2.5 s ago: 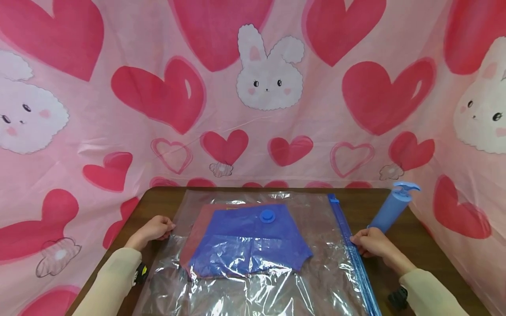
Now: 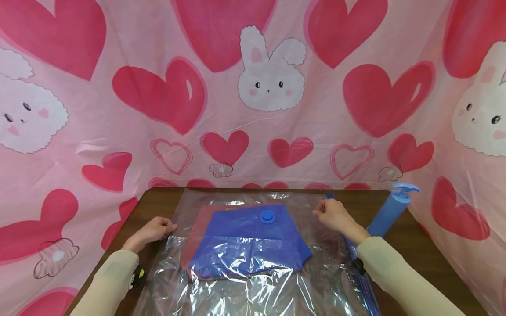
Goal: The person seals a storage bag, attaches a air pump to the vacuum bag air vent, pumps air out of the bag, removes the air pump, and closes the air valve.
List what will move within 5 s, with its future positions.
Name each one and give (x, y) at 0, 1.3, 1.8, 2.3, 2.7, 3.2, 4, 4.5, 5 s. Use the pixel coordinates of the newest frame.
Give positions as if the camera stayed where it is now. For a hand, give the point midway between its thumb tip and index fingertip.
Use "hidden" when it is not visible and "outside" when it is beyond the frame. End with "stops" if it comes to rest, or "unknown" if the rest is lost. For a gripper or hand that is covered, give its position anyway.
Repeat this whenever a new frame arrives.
right hand: (316, 217) (320, 216) (282, 216) (266, 215) (262, 216) stops

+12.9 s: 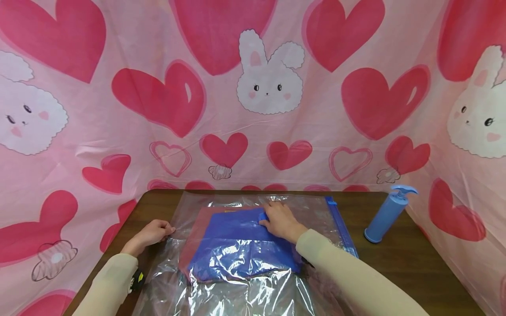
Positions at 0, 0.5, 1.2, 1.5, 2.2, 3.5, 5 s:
round blue valve cap: (265, 217) (265, 217) (266, 217) (265, 218) (265, 217) (277, 214) (316, 226)
right hand: (261, 218) (260, 219) (261, 221) (260, 220) (260, 219) (273, 218) (314, 229)

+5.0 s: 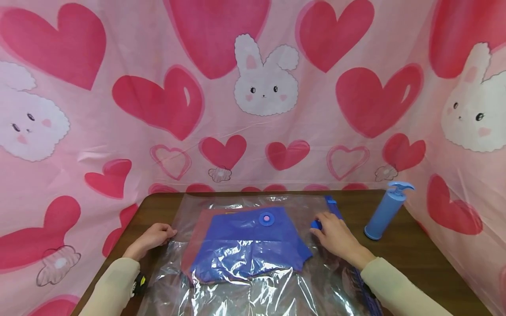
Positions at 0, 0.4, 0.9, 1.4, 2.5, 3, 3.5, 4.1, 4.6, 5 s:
round blue valve cap: (315, 225) (326, 227) (338, 232) (350, 237) (371, 251) (376, 258) stops
right hand: (313, 228) (324, 230) (337, 234) (348, 240) (371, 253) (377, 260) (377, 256) (393, 213) stops

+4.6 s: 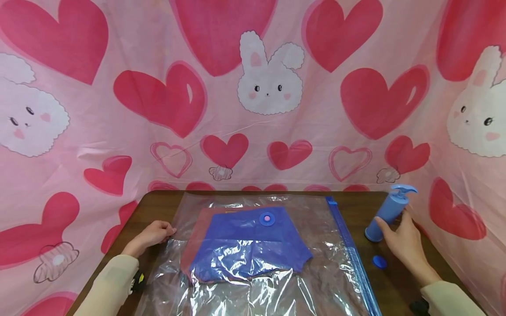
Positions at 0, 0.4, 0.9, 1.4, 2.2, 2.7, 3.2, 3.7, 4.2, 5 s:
blue hand air pump: (387, 213) (388, 213) (382, 208) (374, 201) (344, 196) (323, 194) (316, 196) (309, 196) (301, 196) (286, 192)
left hand: (170, 237) (169, 237) (170, 237) (169, 237) (170, 237) (170, 236) (171, 235) (170, 232) (171, 224) (216, 211)
right hand: (393, 214) (393, 214) (386, 207) (376, 203) (345, 198) (323, 196) (316, 197) (310, 197) (300, 196) (285, 193)

